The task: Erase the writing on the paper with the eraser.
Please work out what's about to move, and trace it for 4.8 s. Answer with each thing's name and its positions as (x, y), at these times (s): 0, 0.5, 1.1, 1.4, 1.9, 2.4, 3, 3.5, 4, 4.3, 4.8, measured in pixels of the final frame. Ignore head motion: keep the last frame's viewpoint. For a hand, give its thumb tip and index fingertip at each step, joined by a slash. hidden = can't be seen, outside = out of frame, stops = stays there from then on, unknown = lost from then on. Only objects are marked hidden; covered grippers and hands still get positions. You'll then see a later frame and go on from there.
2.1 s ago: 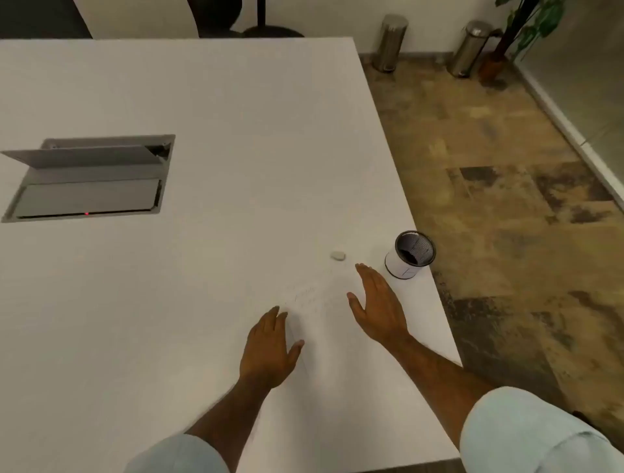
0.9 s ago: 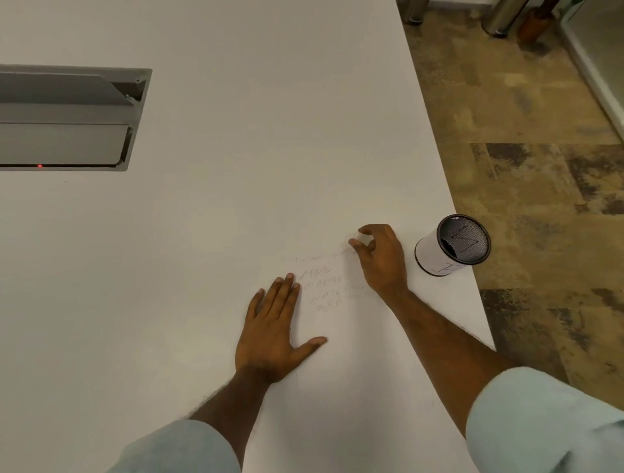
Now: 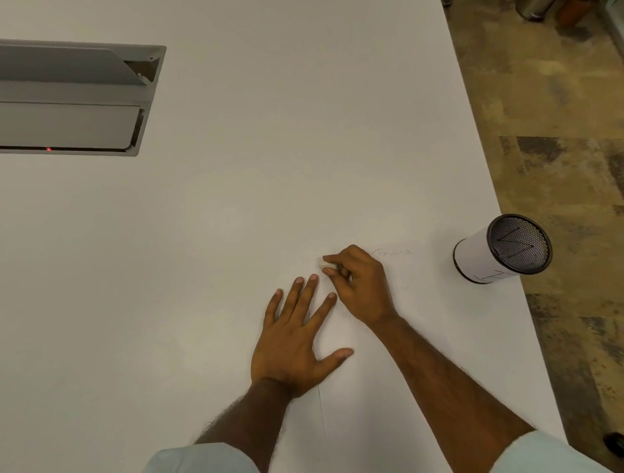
small white eraser: (325, 264) (323, 258) (322, 257) (329, 248) (355, 251) (356, 262) (348, 247) (334, 262) (331, 261) (329, 263) (327, 265)
left hand: (349, 344)/(330, 289) (350, 343)/(330, 289) (350, 344)/(330, 289) (350, 343)/(330, 289) (350, 344)/(330, 290) (362, 318)/(312, 259) stops
right hand: (327, 267)/(326, 257) (324, 261)/(322, 251) (324, 256)/(324, 246) (329, 251)/(329, 241) (354, 251)/(358, 245) (353, 261)/(361, 263) (345, 249)/(348, 239) (334, 262)/(335, 252) (329, 266)/(329, 254) (330, 264)/(329, 252) (326, 266)/(326, 256)

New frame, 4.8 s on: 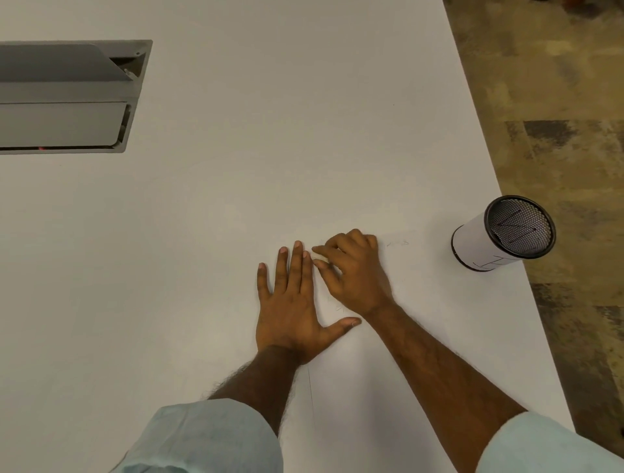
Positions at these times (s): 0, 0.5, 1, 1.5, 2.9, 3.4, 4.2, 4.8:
small white eraser: (317, 256) (356, 244) (346, 243) (332, 255) (382, 256) (367, 236) (373, 231) (376, 254)
left hand: (356, 314)/(307, 253) (356, 315)/(306, 252) (356, 315)/(306, 255) (358, 315)/(307, 253) (389, 301)/(331, 243) (394, 308)/(332, 241) (393, 308)/(332, 241) (392, 307)/(343, 241)
right hand: (317, 257)/(317, 247) (353, 242)/(358, 235) (343, 246)/(346, 238) (331, 257)/(333, 248) (382, 257)/(385, 250) (367, 235)/(369, 226) (371, 231)/(374, 225) (374, 255)/(377, 247)

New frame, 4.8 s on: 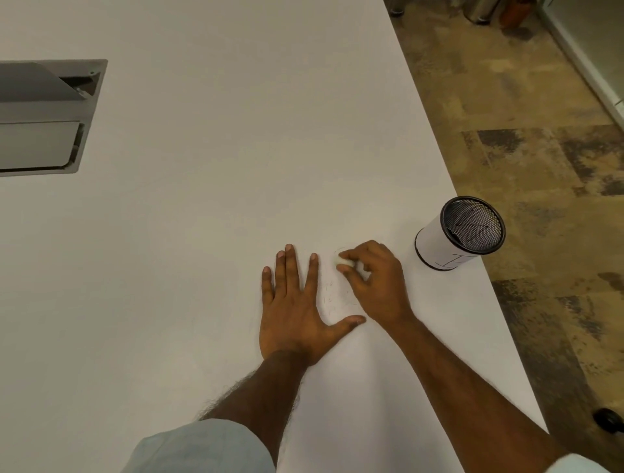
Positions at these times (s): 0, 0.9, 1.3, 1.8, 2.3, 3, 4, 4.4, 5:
small white eraser: (343, 260) (339, 253) (335, 252) (362, 237) (366, 240) (356, 247) (364, 239) (377, 241) (374, 241)
black mesh cup with white paper label: (460, 232) (460, 232) (460, 232) (460, 232) (460, 232) (460, 232) (460, 233) (484, 228) (484, 228)
right hand: (341, 262)/(344, 253) (338, 255)/(339, 248) (333, 255)/(335, 247) (359, 242)/(360, 235) (367, 241)/(370, 234) (353, 250)/(355, 244) (361, 242)/(364, 237) (377, 243)/(382, 237) (371, 244)/(375, 238)

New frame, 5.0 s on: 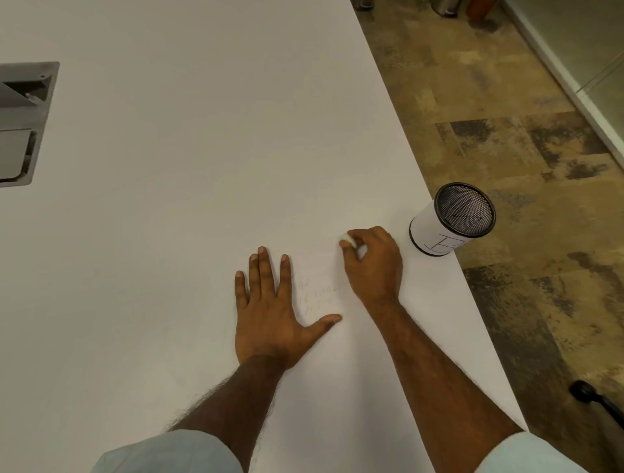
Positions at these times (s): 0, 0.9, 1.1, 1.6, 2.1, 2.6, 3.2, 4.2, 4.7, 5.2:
small white eraser: (347, 238) (333, 246) (326, 253) (338, 238) (346, 236) (332, 237) (355, 282) (258, 282) (257, 270) (262, 264)
left hand: (336, 311)/(280, 253) (336, 311)/(280, 253) (336, 311)/(281, 255) (337, 311)/(280, 252) (336, 312)/(280, 252) (335, 311)/(281, 253) (256, 290)/(252, 274) (318, 383)/(300, 335) stops
right hand: (344, 241)/(348, 235) (330, 249)/(334, 244) (323, 257)/(326, 251) (335, 239)/(340, 235) (343, 237)/(348, 235) (328, 237)/(333, 234) (352, 284)/(358, 282) (260, 282)/(255, 273) (258, 271)/(253, 263) (263, 265)/(259, 256)

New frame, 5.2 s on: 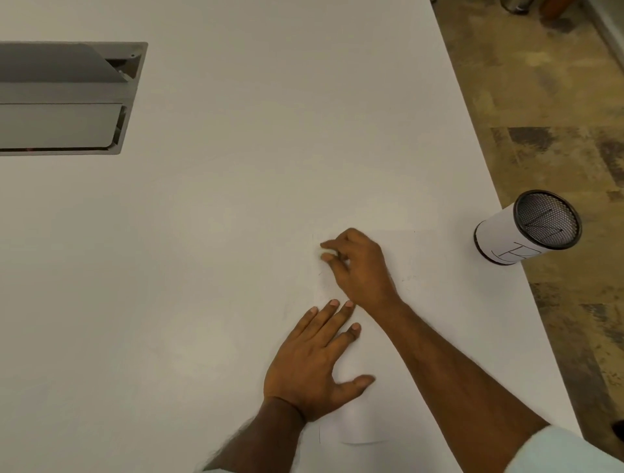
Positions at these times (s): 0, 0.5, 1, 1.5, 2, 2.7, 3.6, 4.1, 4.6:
small white eraser: (325, 252) (326, 246) (328, 244) (327, 243) (326, 249) (327, 269) (340, 274) (344, 279) (343, 280)
right hand: (326, 252)/(322, 244) (325, 247)/(323, 237) (327, 243)/(327, 234) (326, 242)/(328, 234) (324, 249)/(325, 242) (326, 268)/(326, 260) (340, 275)/(338, 264) (344, 280)/(341, 267) (343, 282)/(339, 270)

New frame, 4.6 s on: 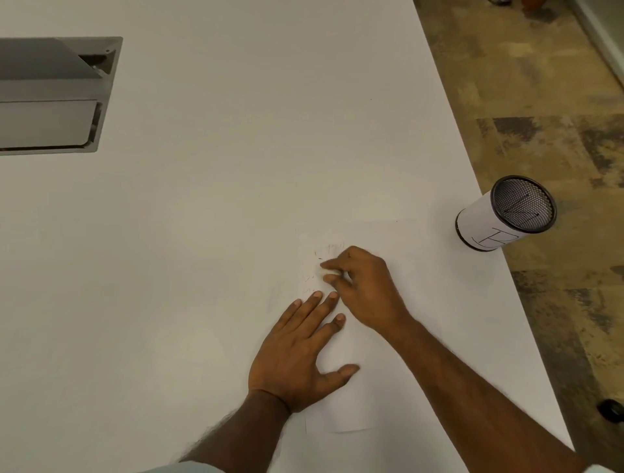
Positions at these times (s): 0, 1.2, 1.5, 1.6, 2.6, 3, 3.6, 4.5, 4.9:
small white eraser: (327, 271) (346, 234) (324, 262) (328, 246) (318, 243) (332, 276) (342, 266) (341, 278) (345, 256)
right hand: (327, 273)/(322, 261) (344, 236)/(345, 226) (326, 263)/(323, 253) (329, 249)/(327, 239) (318, 246)/(316, 236) (331, 278)/(329, 268) (343, 268)/(342, 257) (341, 279)/(340, 267) (344, 257)/(344, 246)

